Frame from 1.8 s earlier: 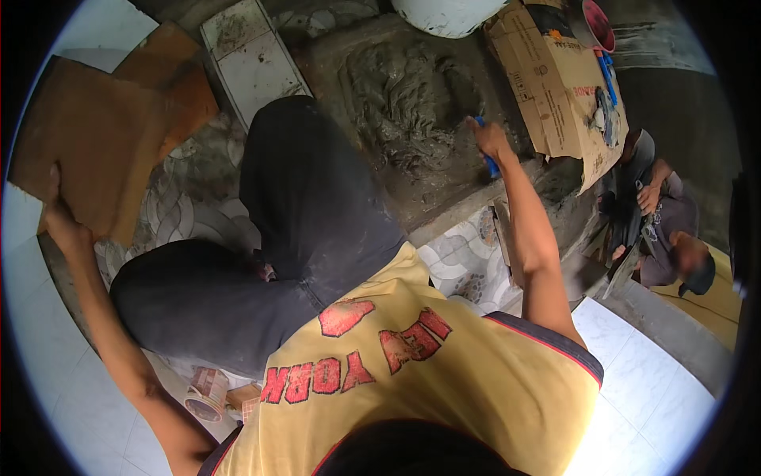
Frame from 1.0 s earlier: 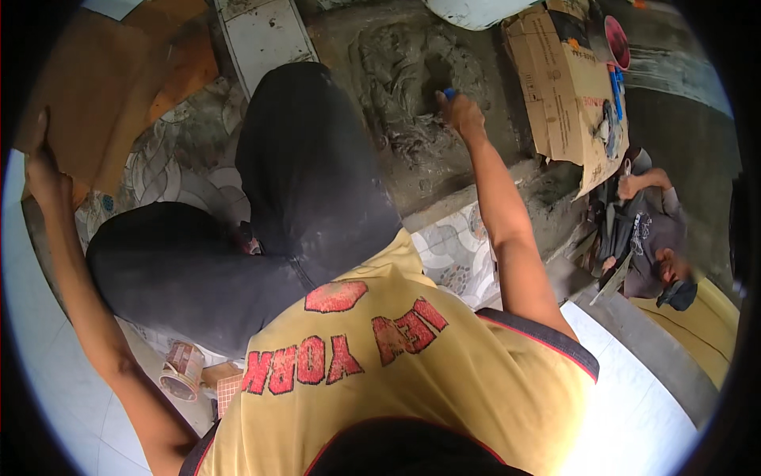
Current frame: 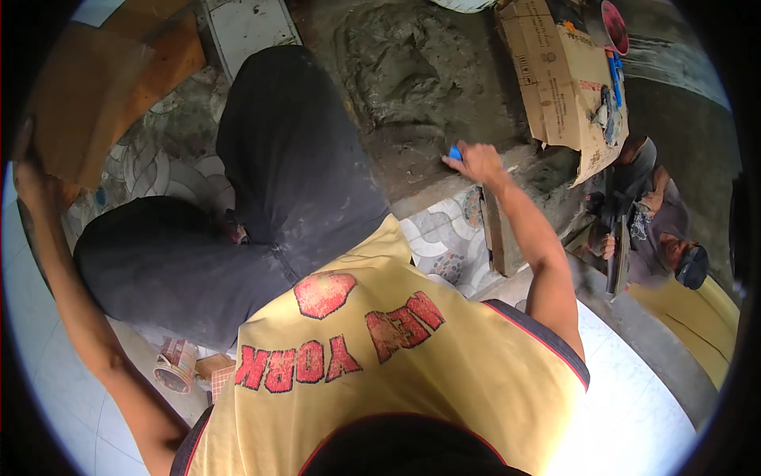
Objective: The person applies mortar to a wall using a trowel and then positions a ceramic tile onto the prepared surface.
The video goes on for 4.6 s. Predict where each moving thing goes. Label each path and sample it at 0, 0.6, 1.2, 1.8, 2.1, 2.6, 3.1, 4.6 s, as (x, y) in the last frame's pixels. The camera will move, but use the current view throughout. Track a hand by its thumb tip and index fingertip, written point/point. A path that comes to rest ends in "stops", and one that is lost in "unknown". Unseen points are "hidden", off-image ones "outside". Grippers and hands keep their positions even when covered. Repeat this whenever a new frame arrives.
brown plywood mortar board: (81, 105) (52, 131) (54, 99) (47, 114) (66, 75) (59, 116) (74, 110) (392, 125)
blue-handled trowel: (449, 149) (505, 112) (492, 82) (495, 104) (450, 93) (440, 122) (434, 96) (451, 110)
right hand: (445, 158)/(462, 151) (498, 114)/(512, 121) (499, 94)/(505, 91) (490, 119)/(496, 118) (460, 118)/(466, 112) (429, 124)/(427, 131) (421, 99)/(427, 110) (454, 127)/(458, 114)

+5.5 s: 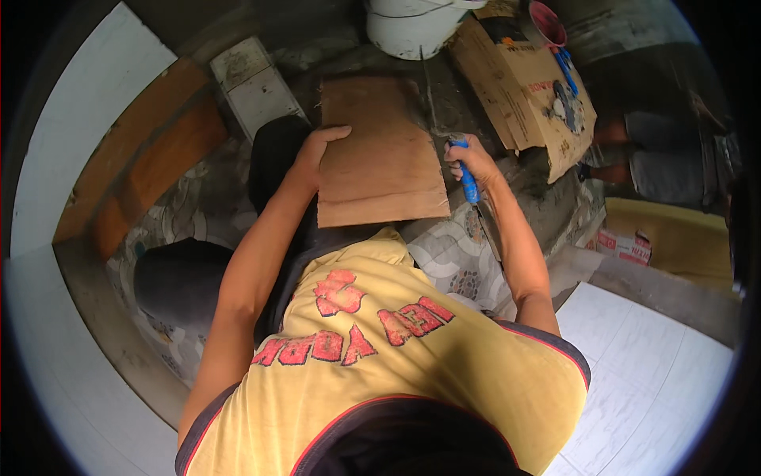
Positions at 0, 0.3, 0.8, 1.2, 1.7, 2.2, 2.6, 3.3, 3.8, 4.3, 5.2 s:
brown plywood mortar board: (378, 152) (374, 157) (376, 151) (372, 158) (366, 148) (206, 175) (179, 189) (213, 162) (239, 168) (259, 156) (391, 110)
blue-handled trowel: (446, 134) (448, 159) (472, 205) (421, 167) (428, 168) (429, 148) (410, 165) (427, 158) (423, 167) (413, 174) (445, 124)
left hand: (347, 125)/(361, 125) (345, 129)/(362, 126) (357, 122)/(363, 116) (361, 133)/(365, 121) (332, 118)/(341, 116) (159, 176)/(170, 163) (144, 195)/(153, 183) (166, 173)/(172, 160) (184, 185)/(193, 164) (205, 156)/(215, 142) (378, 98)/(390, 95)
right hand: (450, 153)/(452, 151) (455, 172)/(459, 172) (472, 214)/(480, 199) (423, 182)/(433, 171) (425, 172)/(435, 163) (435, 161)/(441, 161) (402, 163)/(401, 167) (423, 150)/(428, 165) (424, 173)/(436, 178) (409, 167)/(411, 177) (444, 133)/(453, 143)

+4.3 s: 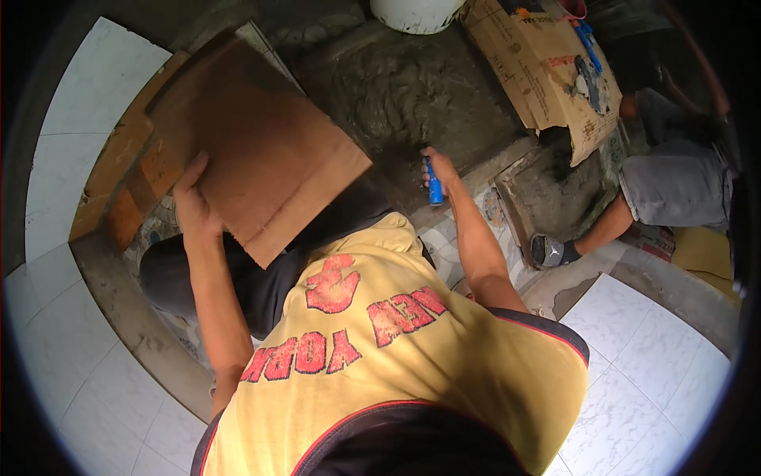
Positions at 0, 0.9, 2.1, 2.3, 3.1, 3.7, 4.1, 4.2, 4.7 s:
brown plywood mortar board: (256, 145) (394, 89) (386, 127) (385, 125) (392, 129) (342, 106) (205, 122) (187, 123) (125, 207)
blue-handled trowel: (427, 155) (452, 102) (470, 130) (475, 157) (478, 113) (553, 84) (466, 143) (482, 134) outside
left hand: (198, 150)/(210, 134) (379, 77)/(393, 72) (326, 80)/(362, 78) (319, 83)/(351, 81) (335, 78)/(365, 78) (269, 89)/(300, 79) (167, 150)/(193, 114) (152, 171)/(169, 135) (134, 227)/(128, 201)
right hand: (423, 147)/(425, 158) (451, 112)/(462, 123) (465, 139)/(469, 127) (471, 161)/(478, 151) (488, 132)/(491, 129) (541, 116)/(550, 105) (459, 148)/(461, 152) (458, 136)/(460, 138) outside

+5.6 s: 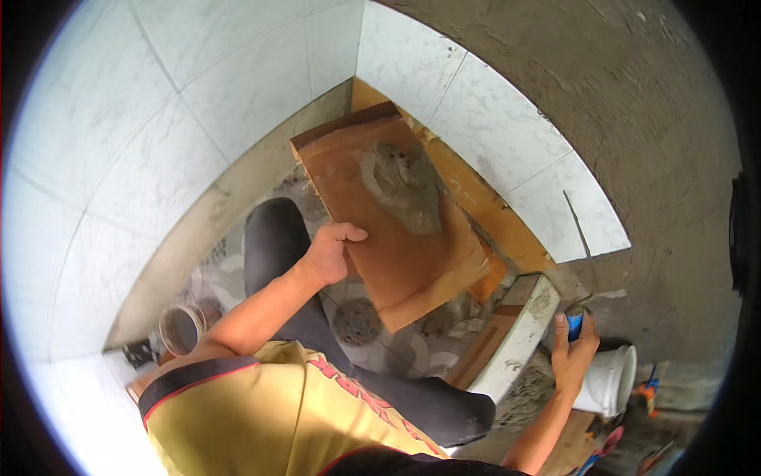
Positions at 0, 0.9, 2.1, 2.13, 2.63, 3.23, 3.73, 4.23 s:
brown plywood mortar board: (390, 214) (370, 107) (351, 185) (352, 187) (353, 144) (396, 145) (363, 193) (358, 195)
blue-handled trowel: (583, 292) (487, 173) (423, 2) (424, 0) (481, 54) (477, 84) (446, 24) (447, 15)
left hand: (364, 231)/(384, 216) (326, 136)/(358, 118) (331, 193)/(346, 187) (331, 193)/(346, 187) (329, 148)/(354, 140) (360, 159)/(384, 140) (340, 198)/(356, 191) (337, 199)/(351, 192)
right hand: (563, 312)/(573, 311) (467, 200)/(492, 198) outside/(439, 6) outside/(440, 4) (463, 63)/(496, 72) (463, 105)/(488, 108) (440, 28)/(463, 28) (439, 12)/(461, 26)

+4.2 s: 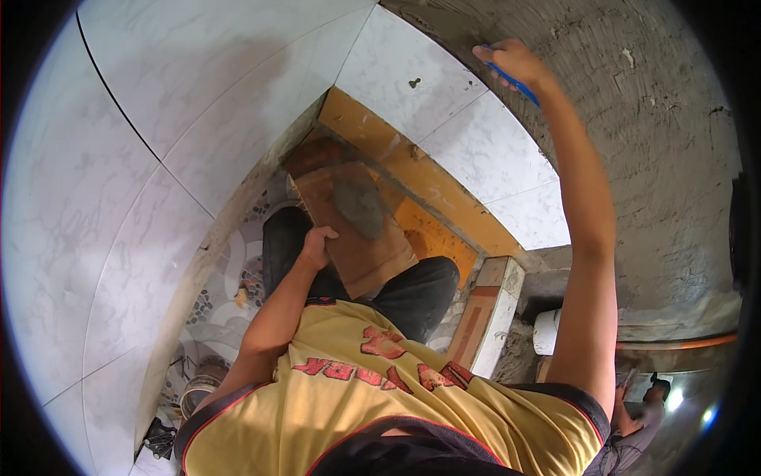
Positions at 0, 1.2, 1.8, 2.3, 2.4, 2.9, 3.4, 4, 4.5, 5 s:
brown plywood mortar board: (353, 224) (397, 176) (434, 221) (363, 234) (362, 232) (355, 232) (383, 218) (423, 232) (409, 214) (404, 204)
blue-handled trowel: (479, 50) (513, 158) (535, 119) (518, 90) (519, 93) (537, 116) (578, 161) (492, 230) (528, 224) (473, 206)
left hand: (333, 231)/(343, 219) (375, 185)/(389, 163) (404, 227)/(419, 208) (338, 238)/(349, 225) (337, 237)/(347, 224) (333, 237)/(344, 227) (353, 219)/(368, 211) (386, 214)/(402, 195) (368, 198)/(386, 180) (364, 198)/(385, 185)
right hand: (476, 47)/(489, 63) (512, 186)/(521, 182) (529, 130)/(543, 124) (520, 89)/(526, 102) (520, 90)/(526, 101) (537, 121)/(544, 127) (578, 163)/(573, 170) (521, 225)/(508, 239) (543, 224)/(541, 236) (467, 226)/(474, 217)

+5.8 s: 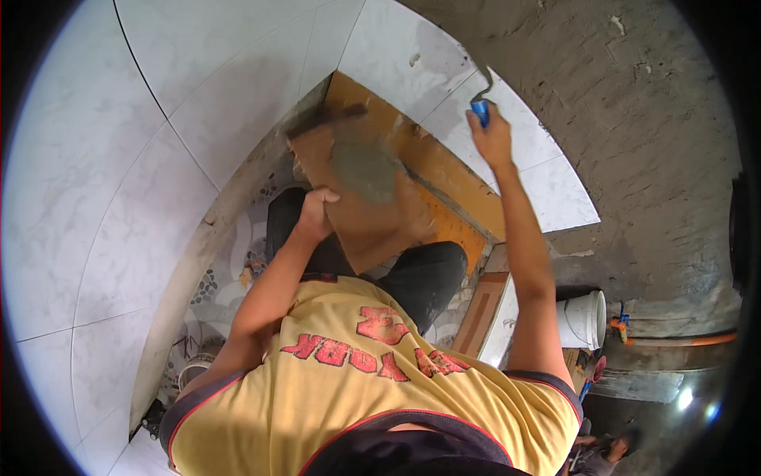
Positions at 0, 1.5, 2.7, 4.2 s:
blue-handled trowel: (483, 90) (441, 23) (458, 22) (428, 24)
left hand: (334, 191)/(353, 180) (337, 204)/(349, 195) stops
right hand: (470, 109)/(480, 103) (437, 36)/(453, 31) (471, 33)/(475, 23) (420, 43)/(441, 35)

